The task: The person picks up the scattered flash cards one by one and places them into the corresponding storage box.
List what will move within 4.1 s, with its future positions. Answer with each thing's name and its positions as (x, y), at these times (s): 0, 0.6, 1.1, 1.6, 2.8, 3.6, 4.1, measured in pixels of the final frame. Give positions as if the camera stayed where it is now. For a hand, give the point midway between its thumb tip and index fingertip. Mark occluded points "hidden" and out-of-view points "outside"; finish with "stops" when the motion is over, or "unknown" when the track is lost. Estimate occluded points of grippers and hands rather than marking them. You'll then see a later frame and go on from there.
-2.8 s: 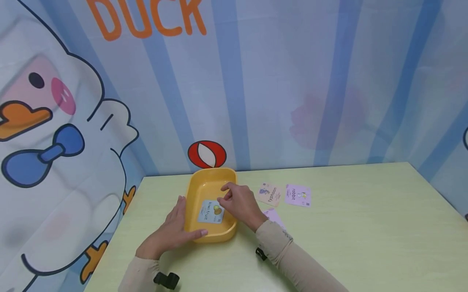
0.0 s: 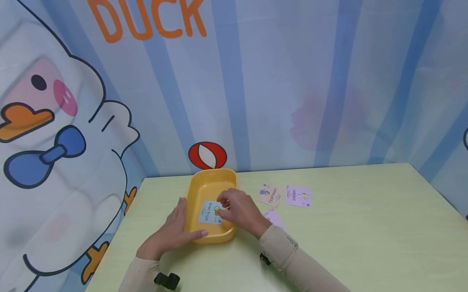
right hand: (218, 203) (219, 211) (222, 213) (232, 206) (285, 188) (295, 189) (295, 191)

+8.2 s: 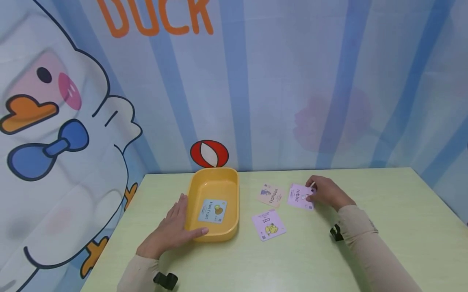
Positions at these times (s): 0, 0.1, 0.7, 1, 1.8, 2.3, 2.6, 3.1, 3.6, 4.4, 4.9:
purple rabbit flash card: (301, 197) (301, 197) (302, 197) (302, 197) (302, 197) (304, 196) (304, 194) (305, 193) (305, 191) (303, 189) (302, 187)
right hand: (300, 190) (300, 190) (301, 189) (301, 188) (301, 187) (301, 184) (302, 184) (304, 182) (305, 180) (303, 177) (302, 176)

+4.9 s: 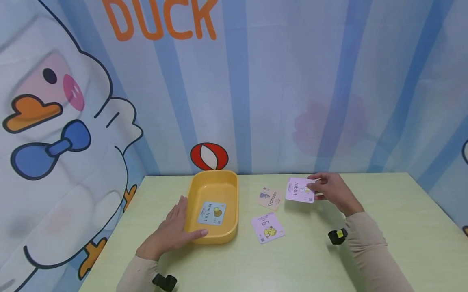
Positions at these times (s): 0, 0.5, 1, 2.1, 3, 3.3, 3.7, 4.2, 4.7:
purple rabbit flash card: (301, 190) (297, 189) (293, 187) (283, 184) (275, 185) (272, 186) (270, 187) (264, 189) (258, 191)
right hand: (301, 179) (298, 178) (294, 177) (286, 174) (279, 175) (276, 175) (273, 176) (268, 178) (263, 179)

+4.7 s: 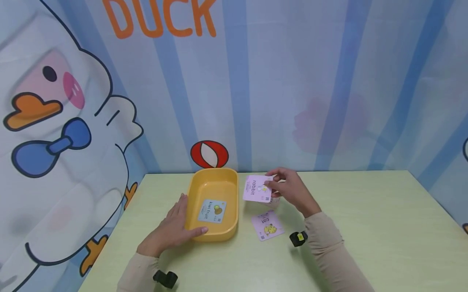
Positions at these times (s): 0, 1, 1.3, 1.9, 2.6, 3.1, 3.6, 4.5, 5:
purple rabbit flash card: (258, 189) (248, 193) (247, 193) (243, 196) (236, 199) (233, 201) (228, 203) (223, 204) (221, 205)
right hand: (263, 178) (253, 181) (252, 182) (248, 184) (242, 186) (238, 188) (235, 190) (230, 192) (227, 192)

